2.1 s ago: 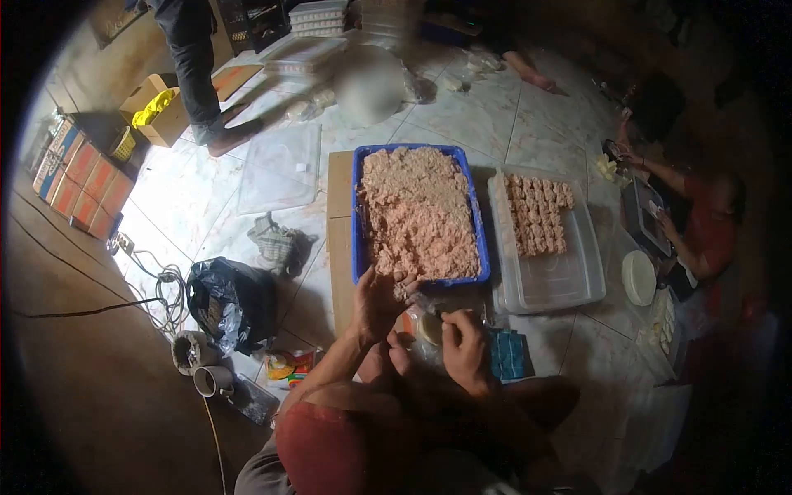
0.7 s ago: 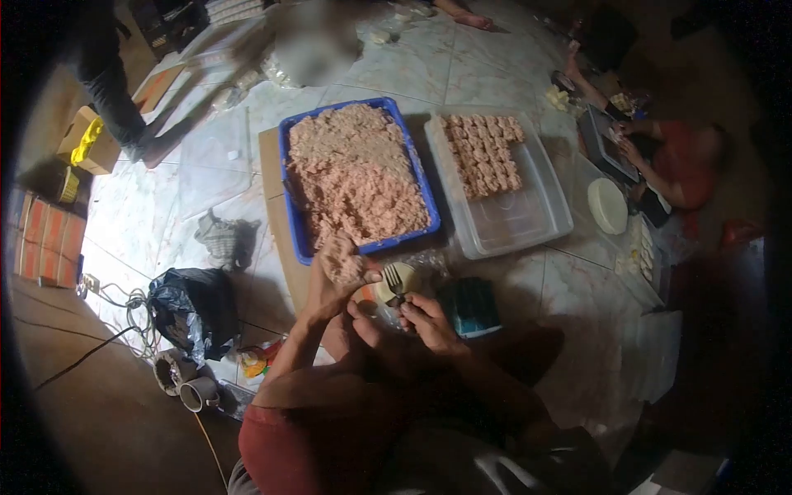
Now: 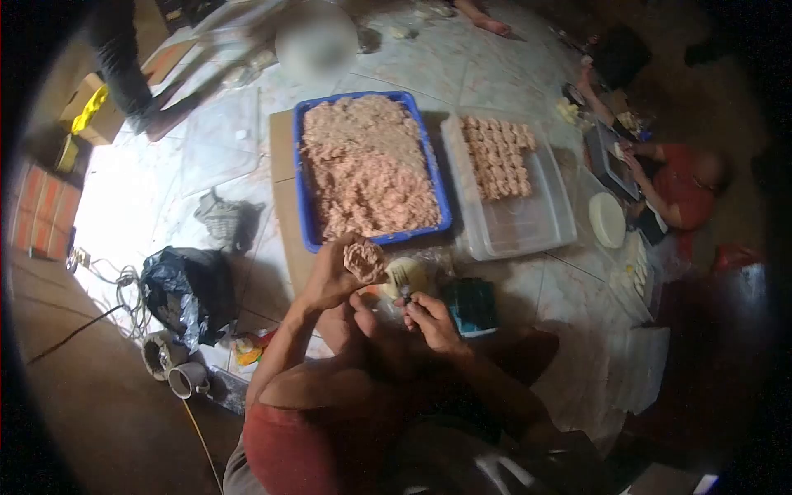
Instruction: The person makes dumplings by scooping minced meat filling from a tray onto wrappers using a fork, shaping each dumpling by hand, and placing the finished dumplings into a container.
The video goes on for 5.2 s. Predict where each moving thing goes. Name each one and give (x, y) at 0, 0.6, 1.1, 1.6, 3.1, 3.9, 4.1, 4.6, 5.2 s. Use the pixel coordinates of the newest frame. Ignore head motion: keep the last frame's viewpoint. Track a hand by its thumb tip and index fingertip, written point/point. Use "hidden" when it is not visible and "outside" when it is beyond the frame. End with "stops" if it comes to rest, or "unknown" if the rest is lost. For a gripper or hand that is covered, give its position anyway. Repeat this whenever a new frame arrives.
metal fork with black handle: (403, 287) (406, 292) (399, 289) (405, 277) (399, 257) (423, 212) (412, 223) (402, 266) (394, 266)
left hand: (382, 279)/(374, 249) (401, 270)/(380, 235) (407, 278)/(382, 247) (391, 265)/(376, 241) (383, 270)/(374, 249) (395, 285)/(384, 258) (392, 274)/(378, 259) (394, 268)/(388, 250) (390, 275)/(382, 255)
right hand: (409, 304)/(398, 306) (418, 300)/(409, 298) (407, 298)/(402, 296) (425, 292)/(423, 285) (424, 271)/(423, 266) (438, 219)/(437, 212) (441, 243)/(439, 234) (426, 274)/(426, 268) (429, 278)/(428, 272)

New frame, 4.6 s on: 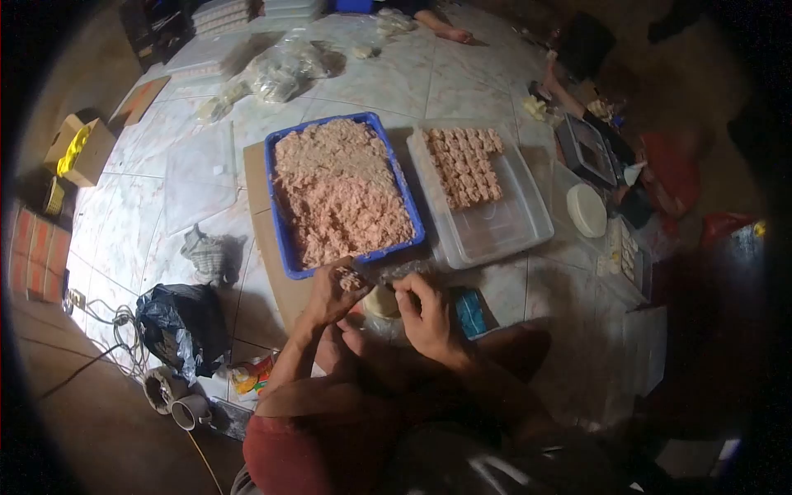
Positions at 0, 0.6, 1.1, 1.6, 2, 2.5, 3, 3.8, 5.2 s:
metal fork with black handle: (381, 283) (373, 284) (355, 282) (372, 216) (372, 216) (372, 216) (372, 216) (369, 215) (334, 192)
dumpling wrapper with meat filling: (351, 280) (346, 281) (348, 277) (410, 255) (513, 163) (496, 156) (492, 146) stops
dumpling wrapper with meat filling: hidden hidden hidden hidden hidden hidden hidden (363, 304) (358, 321)
left hand: (370, 286)/(363, 270) (366, 293)/(357, 274) (368, 289)/(358, 268) (398, 276)/(394, 246) (421, 334)/(421, 323) (402, 302)/(398, 286) (378, 310)/(382, 295) (367, 310)/(356, 299) (368, 318)/(371, 295)
right hand: (398, 288)/(398, 283) (401, 292)/(400, 286) (383, 293)/(382, 286) (405, 268)/(407, 246) (510, 164)/(517, 150) (495, 164)/(502, 144) (464, 164)/(467, 167) (405, 216)/(405, 210) (343, 196)/(338, 198)

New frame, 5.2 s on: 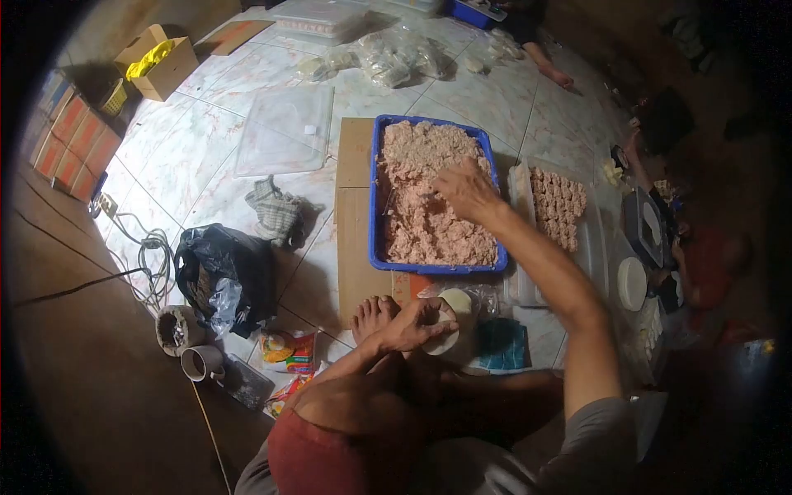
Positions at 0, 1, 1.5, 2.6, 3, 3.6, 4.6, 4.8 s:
metal fork with black handle: (437, 196) (452, 222) (446, 239) (458, 266) (462, 282) (458, 285) (445, 286) (465, 283)
dumpling wrapper with meat filling: (442, 330) (444, 323) (441, 321) (425, 253) (439, 279) (439, 265) (425, 265) (420, 266)
left hand: (460, 331)/(456, 308) (432, 314)/(415, 302) (450, 319)/(442, 310) (385, 227)/(436, 227) (407, 223)/(464, 239) (396, 235)/(450, 240) (385, 251)/(435, 243) (375, 247)/(427, 238)
right hand: (448, 204)/(443, 203) (474, 220)/(469, 218) (463, 232)/(461, 230) (488, 291)/(484, 287) (499, 286)/(491, 281) (495, 297)/(490, 286) (472, 306)/(471, 298) (484, 307)/(483, 298)

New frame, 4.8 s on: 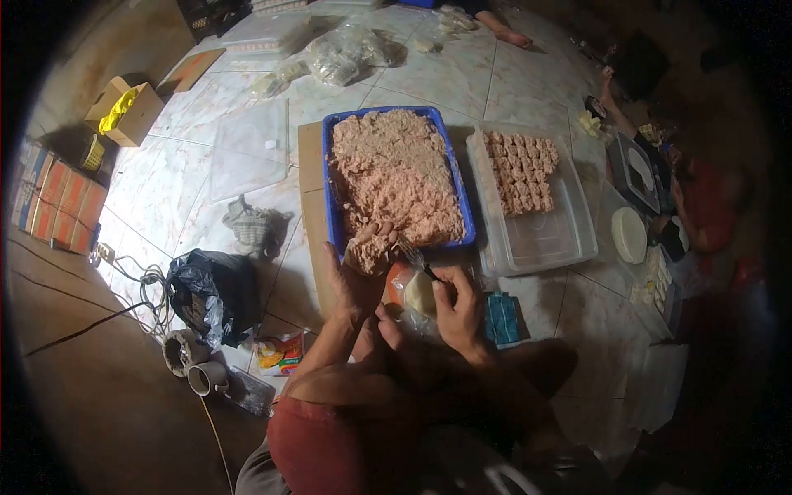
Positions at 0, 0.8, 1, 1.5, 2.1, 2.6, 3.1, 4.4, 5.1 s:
metal fork with black handle: (421, 262) (409, 276) (412, 268) (440, 265) (418, 286) (433, 287) (435, 289) (445, 287) (446, 263)
dumpling wrapper with meat filling: (369, 252) (389, 264) (389, 258) (411, 290) (401, 267) (392, 253) (400, 265) (400, 267) (400, 273)
left hand: (320, 242)/(373, 225) (344, 237)/(402, 236) (349, 237)/(406, 244) (387, 250)/(409, 245) (423, 278)/(415, 251) (425, 275)/(408, 244) (432, 278)/(416, 253) (425, 286)/(411, 260) (421, 289)/(411, 276)
right hand: (440, 284)/(437, 274) (437, 290)/(430, 284) (446, 286)/(440, 277) (425, 285)/(420, 278) (439, 286)/(432, 283) (438, 304)/(432, 307) (441, 308)/(433, 311) (465, 295)/(463, 288) (453, 289)/(448, 287)

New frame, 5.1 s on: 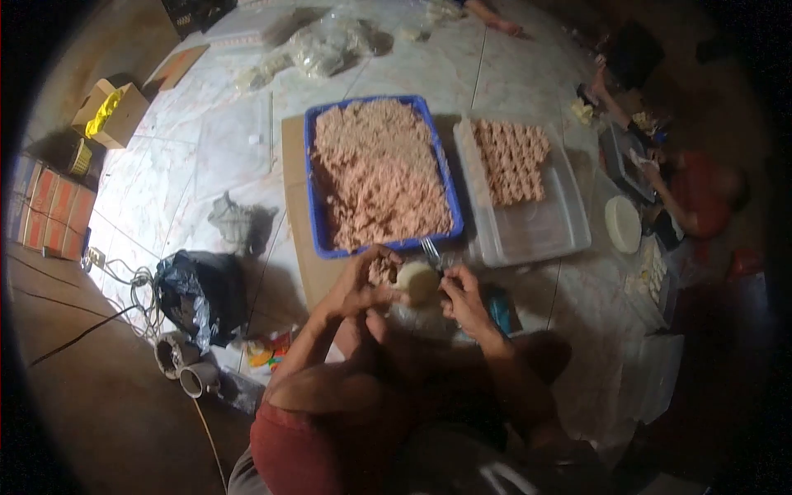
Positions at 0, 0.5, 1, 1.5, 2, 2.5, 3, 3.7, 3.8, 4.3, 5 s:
metal fork with black handle: (433, 256) (431, 273) (416, 282) (414, 281) (415, 278) (434, 284) (409, 279) (396, 219) (386, 210) (405, 195) (405, 195)
dumpling wrapper with meat filling: (384, 270) (391, 266) (394, 272) (395, 275) (400, 264) (391, 260) (393, 269) (387, 256) (398, 251) (475, 259) (547, 164)
left hand: (405, 286)/(395, 272) (412, 288)/(399, 260) (409, 287)/(402, 270) (416, 288)/(407, 266) (415, 283)/(403, 259) (410, 286)/(399, 257) (409, 276)/(400, 264) (409, 272)/(400, 252) (404, 259)/(402, 237) (451, 275)/(456, 240) (429, 296)/(426, 281)
right hand: (441, 283)/(436, 281) (443, 283)/(439, 278) (433, 295)/(432, 290) (437, 297)/(435, 290) (434, 293)/(435, 288) (452, 294)/(452, 289) (428, 300)/(429, 297) (439, 246)/(439, 235) (419, 243)/(426, 215) (473, 265)/(480, 244) (544, 173)/(556, 144)

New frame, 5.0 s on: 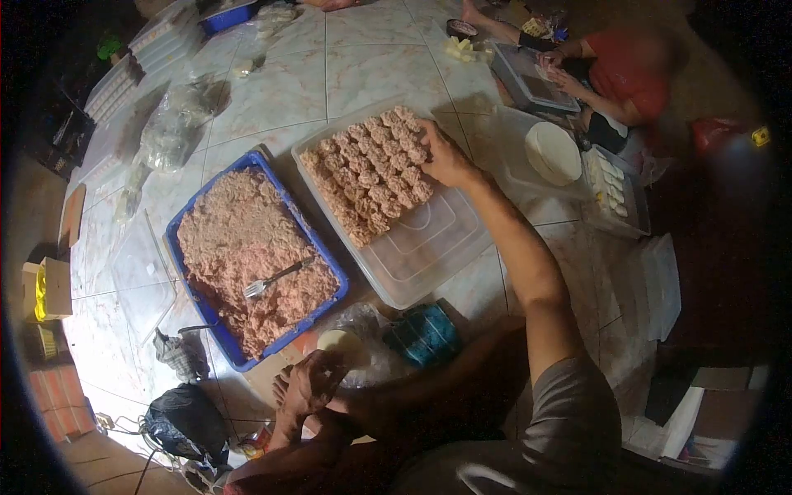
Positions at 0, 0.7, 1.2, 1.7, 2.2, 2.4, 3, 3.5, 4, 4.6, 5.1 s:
metal fork with black handle: (277, 277) (257, 291) (244, 278) (262, 345) (230, 310) (225, 327) (229, 307) (246, 326) (288, 345) (307, 374) (291, 350)
dumpling wrapper with meat filling: hidden (329, 346) (332, 394) (336, 388) (334, 395) (330, 399) (326, 397) (314, 398) (257, 360) (265, 365) (272, 369)
left hand: (343, 373)/(336, 356) (344, 379)/(350, 359) (333, 400)/(338, 381) (331, 393)/(342, 379) (315, 393)/(331, 380) (301, 396)/(319, 383) (288, 395)/(312, 384) (285, 387)/(313, 377) (202, 367)/(239, 327) (218, 354)/(269, 331) (222, 366)/(263, 334)
right hand: (421, 162)/(419, 120) (265, 277)/(262, 274) (251, 278)/(256, 270) (272, 344)/(271, 336) (225, 306)/(226, 303) (234, 331)/(238, 332) (230, 305)/(229, 306) (240, 322)/(232, 319) (296, 361)/(292, 356) (329, 381)/(323, 378) (311, 362)/(305, 362)

